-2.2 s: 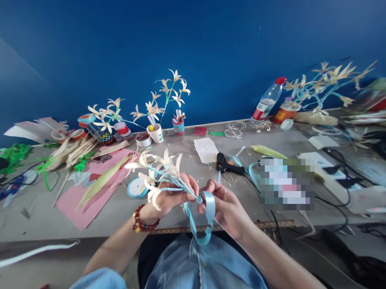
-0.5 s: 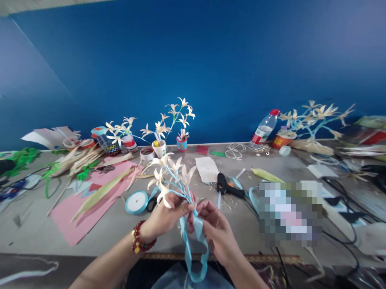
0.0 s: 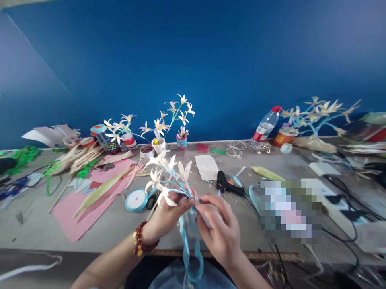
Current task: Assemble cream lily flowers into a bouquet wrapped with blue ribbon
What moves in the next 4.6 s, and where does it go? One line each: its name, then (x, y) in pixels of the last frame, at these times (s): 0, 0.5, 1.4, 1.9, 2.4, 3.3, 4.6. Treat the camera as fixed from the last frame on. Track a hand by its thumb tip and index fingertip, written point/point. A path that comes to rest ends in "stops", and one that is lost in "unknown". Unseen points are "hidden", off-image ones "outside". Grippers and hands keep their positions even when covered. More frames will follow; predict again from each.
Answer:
cream lily bouquet with blue stems: (171, 178) (170, 186) (184, 174) (180, 177) (182, 176) (184, 175) (187, 179)
light blue satin ribbon: (198, 255) (199, 254) (202, 248) (197, 252) (197, 247) stops
left hand: (194, 199)/(194, 198) (194, 207)/(193, 209) (167, 207)/(171, 204) (192, 202)/(191, 198) (190, 201)/(189, 199) (190, 200)/(191, 199) (186, 196)/(186, 197)
right hand: (203, 213)/(195, 210) (203, 212)/(207, 219) (207, 208)/(210, 213) (207, 211)/(202, 214) (205, 212)/(199, 214) (205, 208)/(203, 211) (207, 211)/(206, 213)

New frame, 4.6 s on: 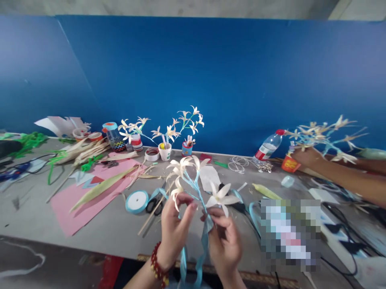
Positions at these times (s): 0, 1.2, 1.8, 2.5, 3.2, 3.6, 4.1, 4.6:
cream lily bouquet with blue stems: (194, 186) (191, 187) (192, 183) (197, 185) (184, 187) (188, 184) (186, 188) (184, 192)
light blue satin ribbon: (201, 257) (199, 255) (200, 254) (202, 259) (203, 263) stops
left hand: (193, 203)/(192, 204) (191, 199)/(189, 203) (198, 202)/(196, 196) (204, 208)/(203, 205) (201, 207)/(201, 208) (203, 208)/(205, 212) (201, 207)/(201, 206) (206, 209)/(204, 209)

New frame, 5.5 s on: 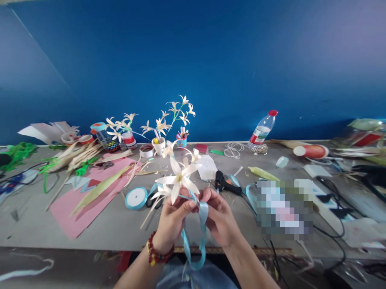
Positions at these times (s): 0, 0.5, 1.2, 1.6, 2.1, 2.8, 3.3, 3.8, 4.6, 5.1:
cream lily bouquet with blue stems: (179, 178) (182, 175) (189, 179) (190, 174) (200, 178) (172, 169) (183, 174) (184, 172) (174, 170) (169, 173)
light blue satin ribbon: (202, 249) (196, 248) (201, 247) (199, 246) (202, 233) (184, 245) (182, 246) (183, 245) stops
left hand: (195, 201)/(193, 202) (193, 201)/(193, 200) (192, 198)/(191, 197) (189, 195)/(191, 195) (183, 192)/(185, 194) (173, 194)/(173, 196) (183, 199)/(179, 203) (184, 200)/(182, 197) (185, 199)/(185, 194) (185, 200)/(185, 198)
right hand: (201, 204)/(205, 204) (201, 204)/(205, 206) (199, 200)/(201, 200) (199, 213)/(190, 212) (224, 191)/(220, 196) (195, 197)/(192, 189) (190, 199)/(186, 201) (194, 198)/(191, 204) (191, 196)/(192, 204) (189, 196)/(192, 201)

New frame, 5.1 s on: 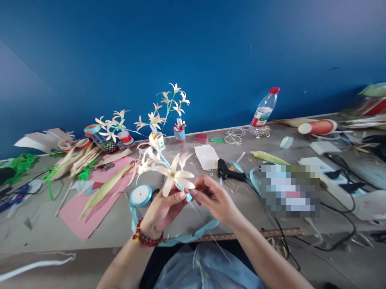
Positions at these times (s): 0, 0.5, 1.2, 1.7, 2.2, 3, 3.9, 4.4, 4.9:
cream lily bouquet with blue stems: (166, 169) (161, 174) (156, 172) (161, 178) (170, 178) (167, 177) (157, 181) (132, 170) (140, 169)
light blue satin ribbon: (191, 238) (191, 239) (195, 229) (202, 236) (209, 239) (210, 241) (212, 245) (230, 218) (190, 243)
left hand: (186, 194)/(186, 192) (187, 192)/(185, 194) (185, 183)/(179, 183) (190, 186)/(184, 186) (193, 191)/(187, 189) (196, 196)/(196, 198) (192, 190)/(189, 190) (164, 173)/(160, 176) (171, 175)/(166, 177)
right hand: (190, 190)/(194, 193) (191, 195)/(190, 208) (212, 218)/(201, 211) (200, 204)/(197, 206) (207, 201)/(211, 207) (202, 181)/(207, 193) (194, 189)/(193, 200) (224, 208)/(214, 224) (209, 218)/(201, 209)

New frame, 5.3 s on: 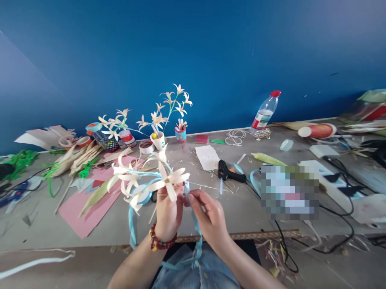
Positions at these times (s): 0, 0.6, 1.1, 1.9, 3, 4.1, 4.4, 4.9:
cream lily bouquet with blue stems: (151, 177) (177, 171) (200, 158) (212, 150) (208, 163) (209, 163) (211, 162) (209, 165)
light blue satin ribbon: (198, 238) (196, 242) (194, 244) (190, 245) (192, 249) (193, 249) (194, 249) (184, 246)
left hand: (183, 180)/(180, 180) (196, 183)/(191, 184) (200, 184)/(196, 182) (201, 189)/(195, 194) (202, 202)/(199, 201) (203, 193)/(198, 198) (201, 191)/(196, 196) (196, 190)/(196, 196)
right hand: (192, 198)/(186, 202) (201, 185)/(197, 188) (199, 187)/(202, 188) (202, 180)/(203, 183) (206, 191)/(205, 198) (203, 194)/(209, 201) (203, 189)/(210, 197) (198, 190)/(211, 197)

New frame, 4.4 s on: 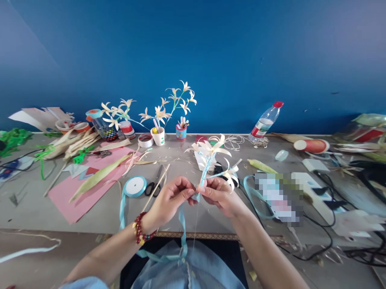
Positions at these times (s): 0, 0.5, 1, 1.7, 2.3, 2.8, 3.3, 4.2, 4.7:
cream lily bouquet with blue stems: (210, 161) (207, 165) (202, 155) (205, 152) (209, 151) (207, 152) (215, 155) (211, 156) (207, 157)
light blue satin ribbon: (183, 242) (174, 239) (175, 237) (169, 238) (169, 237) (169, 236) (167, 235) (163, 235) (164, 237)
left hand: (196, 188)/(191, 193) (192, 187)/(190, 193) (190, 187)/(190, 190) (199, 190)/(197, 182) (197, 183)/(198, 184) (201, 189)/(193, 190) (198, 186)/(192, 186) (190, 181)/(187, 183) (192, 186)/(187, 187)
right hand: (199, 187)/(204, 195) (194, 188)/(206, 195) (193, 179)/(199, 184) (198, 178)/(207, 185) (198, 176)/(205, 184) (201, 186)/(199, 187) (194, 183)/(196, 184) (192, 180)/(192, 182) (192, 184)/(190, 183)

